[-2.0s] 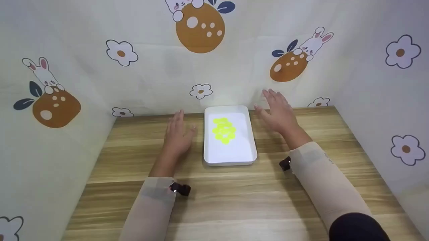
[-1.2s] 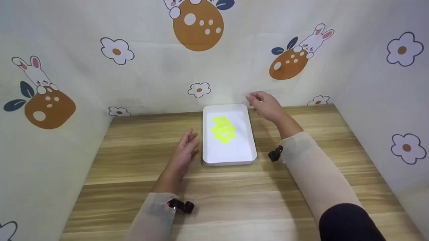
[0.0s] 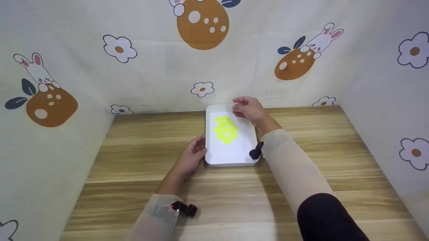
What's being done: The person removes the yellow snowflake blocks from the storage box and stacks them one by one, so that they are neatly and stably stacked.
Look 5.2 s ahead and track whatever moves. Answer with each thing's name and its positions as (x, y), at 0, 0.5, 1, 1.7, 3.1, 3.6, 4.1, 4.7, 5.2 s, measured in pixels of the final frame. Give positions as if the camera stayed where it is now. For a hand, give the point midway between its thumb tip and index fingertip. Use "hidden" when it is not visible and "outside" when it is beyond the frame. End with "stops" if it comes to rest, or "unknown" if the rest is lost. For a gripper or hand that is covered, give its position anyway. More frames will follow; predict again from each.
yellow snowflake block: (230, 123) (230, 123) (230, 123) (230, 123) (256, 109) (266, 114) (268, 116) (270, 119) (270, 123)
right hand: (231, 107) (228, 116) (228, 123) (227, 123) (255, 110) (264, 115) (268, 118) (269, 121) (271, 123)

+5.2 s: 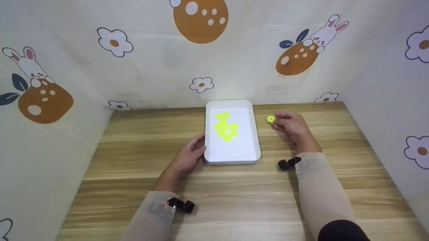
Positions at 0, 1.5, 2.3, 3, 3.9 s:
right hand: (272, 119) (259, 112) (238, 105) (232, 113) (232, 126)

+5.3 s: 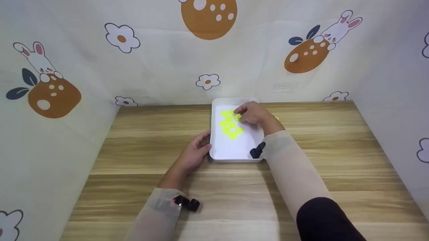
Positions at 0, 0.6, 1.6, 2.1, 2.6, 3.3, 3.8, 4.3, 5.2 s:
yellow snowflake block: (238, 118) (243, 104) (270, 107) (275, 111) (275, 113) (275, 118) stops
right hand: (235, 119) (240, 103) (268, 106) (275, 110) (275, 113) (277, 116) (276, 117) (277, 117) (273, 109)

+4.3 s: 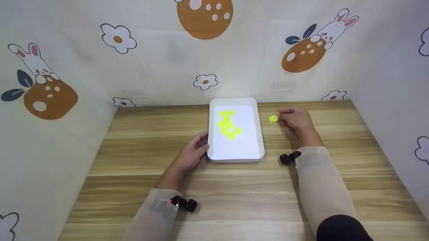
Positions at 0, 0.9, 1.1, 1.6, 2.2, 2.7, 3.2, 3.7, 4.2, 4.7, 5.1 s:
yellow snowflake block: (238, 131) (238, 131) (238, 131) (238, 131) (238, 131) (238, 131) (238, 131) (238, 131) (236, 128) (234, 126) (231, 118)
right hand: (275, 116) (271, 108) (265, 109) (252, 109) (234, 108) (229, 118) (232, 126) (236, 131) (236, 130) (234, 129) (230, 120)

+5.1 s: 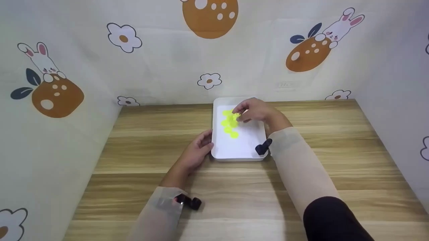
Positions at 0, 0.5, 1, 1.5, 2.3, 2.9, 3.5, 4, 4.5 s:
yellow snowflake block: (235, 117) (254, 110) (270, 107) (277, 109) (278, 114) (277, 117) stops
right hand: (233, 119) (250, 112) (267, 107) (277, 108) (278, 115) (278, 117) (278, 117) (279, 117) (278, 109)

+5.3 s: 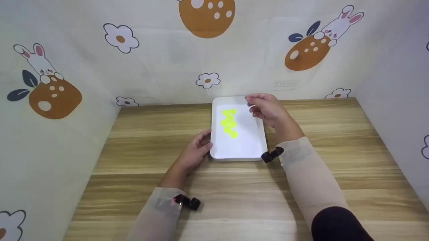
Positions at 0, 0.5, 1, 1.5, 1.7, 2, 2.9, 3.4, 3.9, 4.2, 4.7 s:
yellow snowflake block: (233, 112) (233, 112) (233, 112) (233, 112) (234, 112) (234, 110) (235, 105) (237, 92) (262, 98) (275, 98) (278, 106)
right hand: (243, 101) (228, 99) (230, 107) (232, 113) (232, 113) (232, 113) (231, 105) (234, 91) (259, 97) (272, 97) (277, 105)

